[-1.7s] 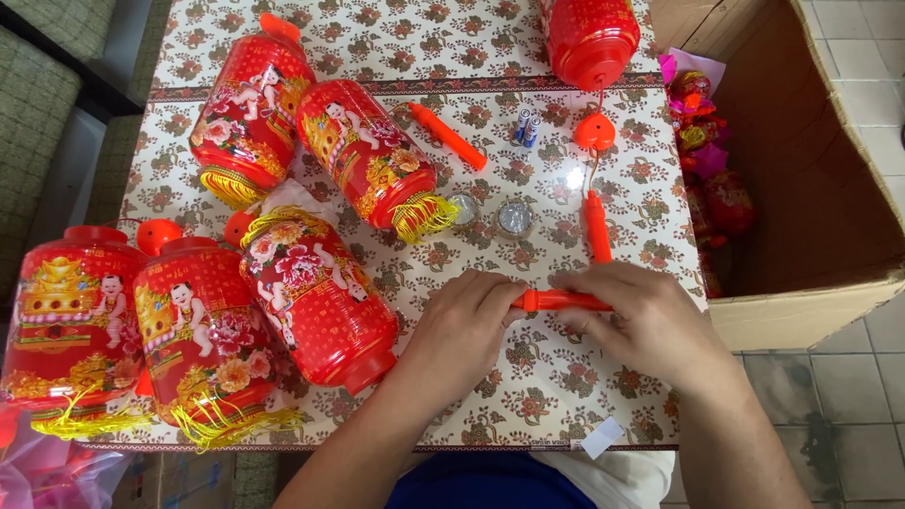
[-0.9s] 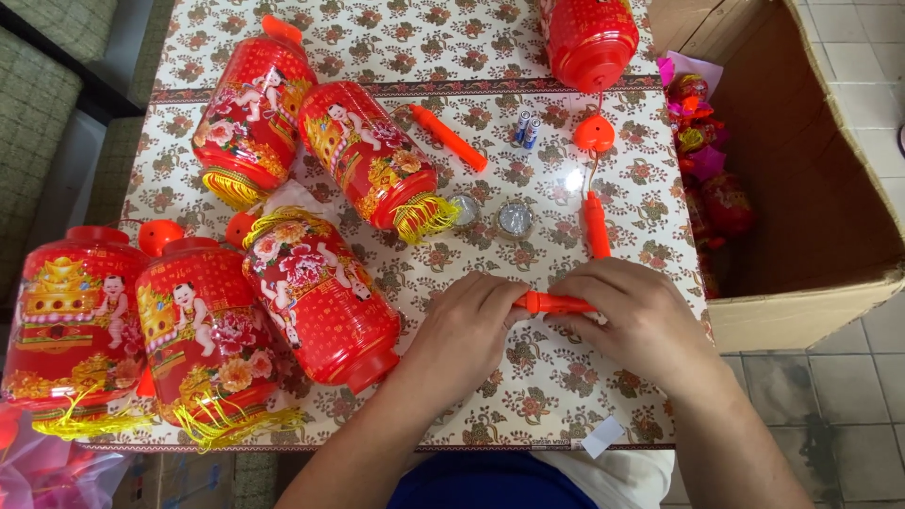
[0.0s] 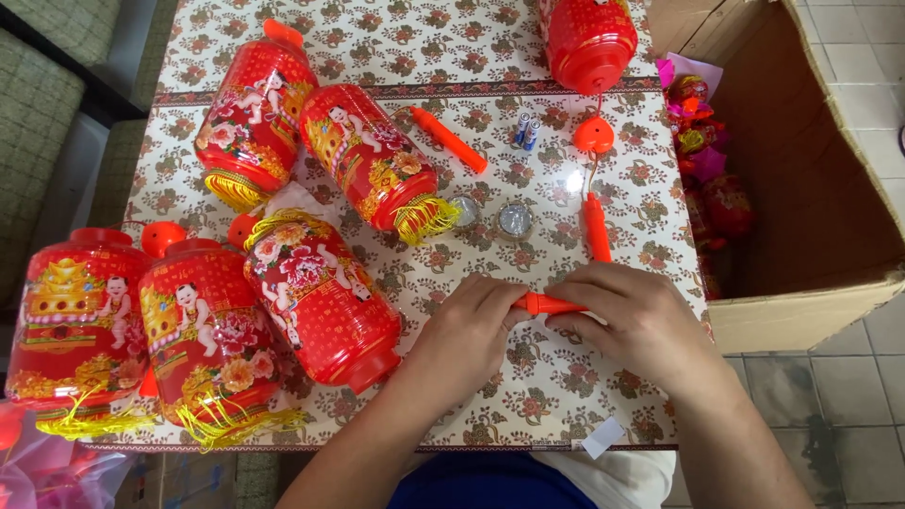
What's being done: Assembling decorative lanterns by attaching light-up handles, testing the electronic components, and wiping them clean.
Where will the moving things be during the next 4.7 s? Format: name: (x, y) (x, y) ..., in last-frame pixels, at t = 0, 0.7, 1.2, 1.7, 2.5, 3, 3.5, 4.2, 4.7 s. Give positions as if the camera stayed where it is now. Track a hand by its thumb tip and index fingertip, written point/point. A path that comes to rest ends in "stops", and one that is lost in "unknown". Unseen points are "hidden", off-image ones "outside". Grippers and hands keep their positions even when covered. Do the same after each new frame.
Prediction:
red lantern with yellow tassel: (322, 300) (322, 300) (322, 300) (330, 289) (379, 341) (377, 352) (349, 369) (341, 336) (332, 303)
orange lantern handle: (560, 304) (564, 316) (577, 307) (604, 283) (573, 332) (561, 319) stops
white tissue: (297, 199) (297, 199) (297, 199) (297, 199) (297, 199) (297, 199) (281, 217) (323, 184) (618, 204)
left hand: (525, 306)/(527, 293) (526, 316)/(533, 310) (545, 351)/(536, 310) (403, 399)/(394, 301) (401, 373)/(419, 313) (422, 375)/(438, 334) (415, 386)/(436, 355) (359, 384)/(407, 318) (503, 400)/(539, 374)
right hand: (551, 317)/(550, 294) (554, 320)/(545, 306) (573, 322)/(550, 295) (602, 298)/(587, 267) (552, 332)/(553, 309) (464, 269)/(476, 237) (275, 276)/(273, 265) (314, 190)/(301, 184) (650, 216)/(637, 195)

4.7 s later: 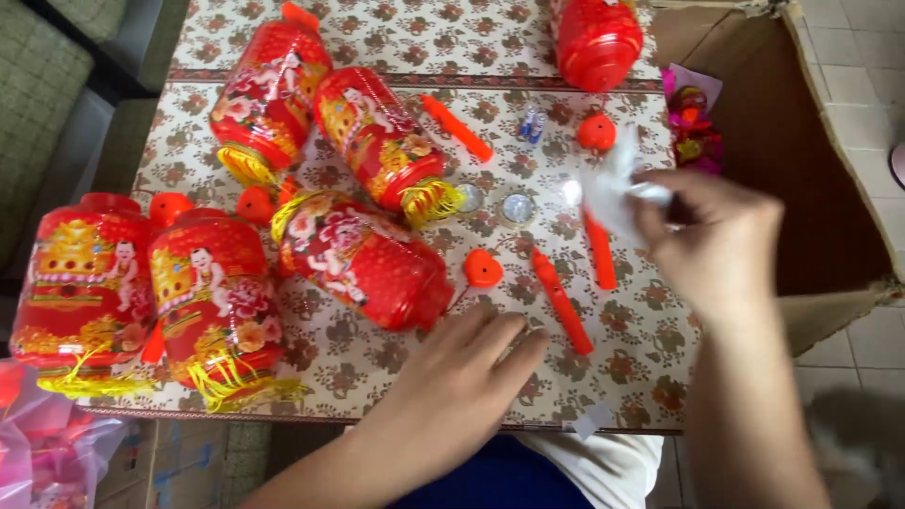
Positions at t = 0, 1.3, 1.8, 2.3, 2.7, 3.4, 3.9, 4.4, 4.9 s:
orange lantern handle: (561, 301) (575, 223) (556, 239) (556, 236) (534, 255) (549, 258) (564, 208) (581, 208) (589, 231)
white tissue: (619, 191) (573, 227) (582, 223) (585, 228) (554, 254) (576, 272) (559, 238) (544, 241) (623, 230)
left hand: (503, 366)/(539, 340) (563, 253)/(553, 231) (534, 256)/(545, 242) (522, 251)/(528, 232) (525, 259)/(530, 247) (520, 265)/(523, 255) (539, 249)/(512, 238) (544, 251)/(541, 245) (539, 257)/(537, 249)
right hand: (650, 200)/(639, 179) (570, 245)/(575, 216) (594, 228)/(586, 214) (607, 228)/(581, 211) (543, 279)/(537, 204) (577, 282)/(558, 226) (602, 249)/(579, 196) (554, 230)/(540, 256) (651, 200)/(626, 202)

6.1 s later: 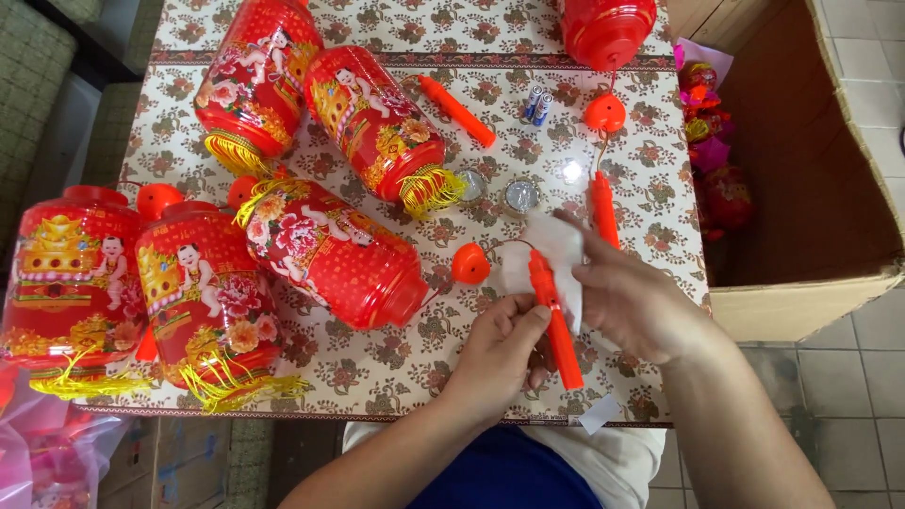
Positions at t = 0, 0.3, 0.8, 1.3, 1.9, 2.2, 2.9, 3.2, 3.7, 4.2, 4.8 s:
red lantern with yellow tassel: (334, 253) (334, 253) (334, 253) (334, 253) (334, 253) (334, 253) (326, 248) (316, 259) (327, 231) (567, 162) (550, 179)
orange lantern handle: (556, 320) (541, 311) (562, 345) (567, 351) (566, 343) (525, 331) (515, 367) stops
white tissue: (547, 269) (539, 265) (533, 270) (509, 242) (469, 263) (480, 254) (434, 205) (377, 256) (429, 257) (675, 95) (636, 120)
left hand: (547, 308)/(555, 316) (530, 304)/(558, 302) (570, 344)/(554, 351) (576, 343)/(567, 354) (573, 336)/(562, 320) (522, 354)/(507, 293) (365, 303)/(259, 281) (324, 304)/(297, 269) (423, 306)/(279, 249) (576, 274)/(493, 138) (549, 281)/(491, 169)
right hand: (576, 274)/(551, 213) (554, 259)/(551, 254) (534, 260)/(542, 230) (509, 235)/(500, 210) (489, 261)/(447, 251) (516, 254)/(462, 239) (444, 225)/(411, 189) (392, 280)/(355, 232) (439, 296)/(417, 221) (658, 132)/(628, 90) (629, 168)/(617, 101)

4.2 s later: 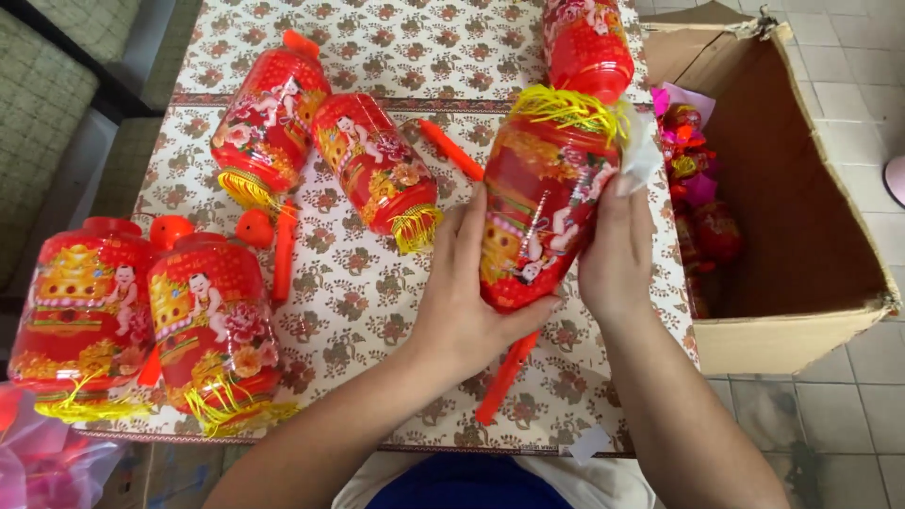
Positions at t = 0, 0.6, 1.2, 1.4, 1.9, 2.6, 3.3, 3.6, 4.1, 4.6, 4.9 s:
red lantern with yellow tassel: (544, 205) (530, 221) (532, 243) (527, 238) (522, 233) (523, 244) (503, 214) (549, 211) (596, 176) (625, 163) (572, 186)
orange lantern handle: (509, 372) (509, 372) (509, 372) (509, 372) (509, 372) (509, 372) (509, 372) (509, 372) (509, 372) (448, 413) (423, 397)
white tissue: (638, 148) (601, 171) (620, 173) (613, 170) (597, 177) (612, 168) (585, 178) (629, 166) (657, 154) (685, 143) (701, 136)
left hand: (556, 306)/(479, 182) (532, 312)/(477, 209) (492, 308)/(500, 213) (519, 315)/(499, 196) (532, 317)/(483, 194) (503, 305)/(491, 203) (527, 308)/(453, 171) (546, 324)/(480, 196) (544, 306)/(516, 210) (468, 262)/(462, 220) (433, 223)/(441, 198)
right hand: (622, 180)/(599, 141) (596, 212)/(584, 155) (616, 196)/(598, 151) (600, 213)/(594, 177) (579, 208)/(589, 155) (614, 216)/(580, 170) (534, 245)/(529, 181) (531, 251)/(557, 179) (631, 200)/(588, 147) (708, 170)/(659, 126) (603, 225)/(617, 153)

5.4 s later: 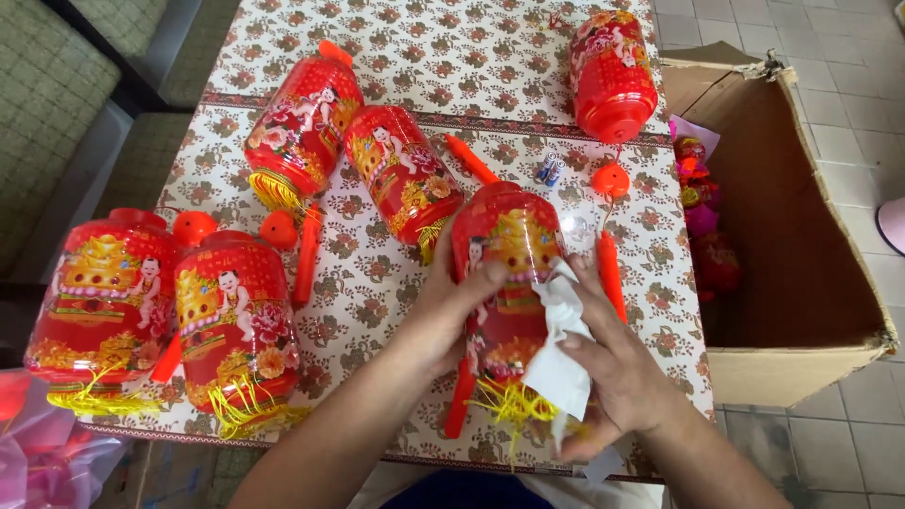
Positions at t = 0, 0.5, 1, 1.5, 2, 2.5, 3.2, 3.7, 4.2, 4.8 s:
red lantern with yellow tassel: (509, 290) (533, 305) (547, 316) (557, 283) (544, 272) (529, 284) (526, 284) (483, 296) (469, 316) (439, 298)
orange lantern handle: (461, 396) (461, 396) (461, 396) (461, 396) (461, 396) (461, 396) (461, 396) (484, 276) (507, 158) (458, 218)
white tissue: (561, 344) (561, 246) (597, 228) (620, 215) (604, 286) (600, 312) (596, 345) (523, 374) stops
left hand: (498, 276)/(480, 204) (560, 349)/(496, 209) (549, 357)/(518, 207) (581, 357)/(515, 209) (531, 346)/(523, 209) (517, 336)/(494, 200) (541, 361)/(474, 191) (503, 370)/(505, 202) (475, 372)/(498, 238) (459, 366)/(409, 234)
right hand: (561, 463)/(561, 341) (564, 304)/(548, 241) (582, 291)/(554, 245) (605, 262)/(589, 224) (581, 341)/(526, 292) (565, 392)/(510, 308) (604, 328)/(551, 333) (515, 342)/(500, 293) (491, 283)/(498, 255) (498, 291)/(478, 230)

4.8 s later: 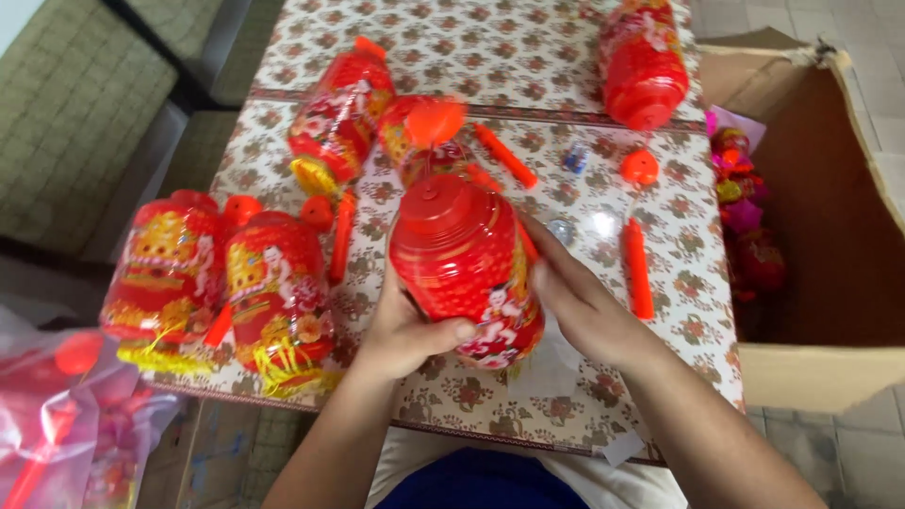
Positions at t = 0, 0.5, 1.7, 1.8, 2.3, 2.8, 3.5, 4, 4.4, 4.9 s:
red lantern with yellow tassel: (467, 269) (380, 282) (225, 92) (227, 96) (243, 104) (240, 102) (254, 107) (255, 119) stops
orange lantern handle: (484, 180) (328, 221) (150, 32) (146, 34) hidden hidden hidden hidden hidden hidden
red lantern with yellow tassel: (421, 146) (421, 146) (421, 146) (421, 146) (421, 146) (421, 146) (438, 153) (515, 117) (598, 144) (549, 125)
orange lantern handle: (505, 154) (505, 154) (505, 154) (505, 154) (505, 154) (505, 154) (505, 154) (505, 154) (471, 226) (394, 333)
left hand: (484, 332)/(440, 210) (241, 330)/(43, 187) (238, 86)/(228, 102) (247, 94)/(242, 102) (236, 56)/(225, 94) (213, 40)/(218, 90) (228, 50)/(214, 86) (305, 67)/(288, 18) (454, 267)/(483, 218) (422, 260)/(436, 258)
right hand: (522, 259)/(505, 208) (430, 355)/(363, 190) (253, 102)/(281, 77) (267, 109)/(286, 80) (270, 112)/(282, 80) (288, 38)/(311, 26) (384, 157)/(438, 72) (520, 188)/(506, 18) (643, 220)/(577, 33) (608, 178)/(542, 68)

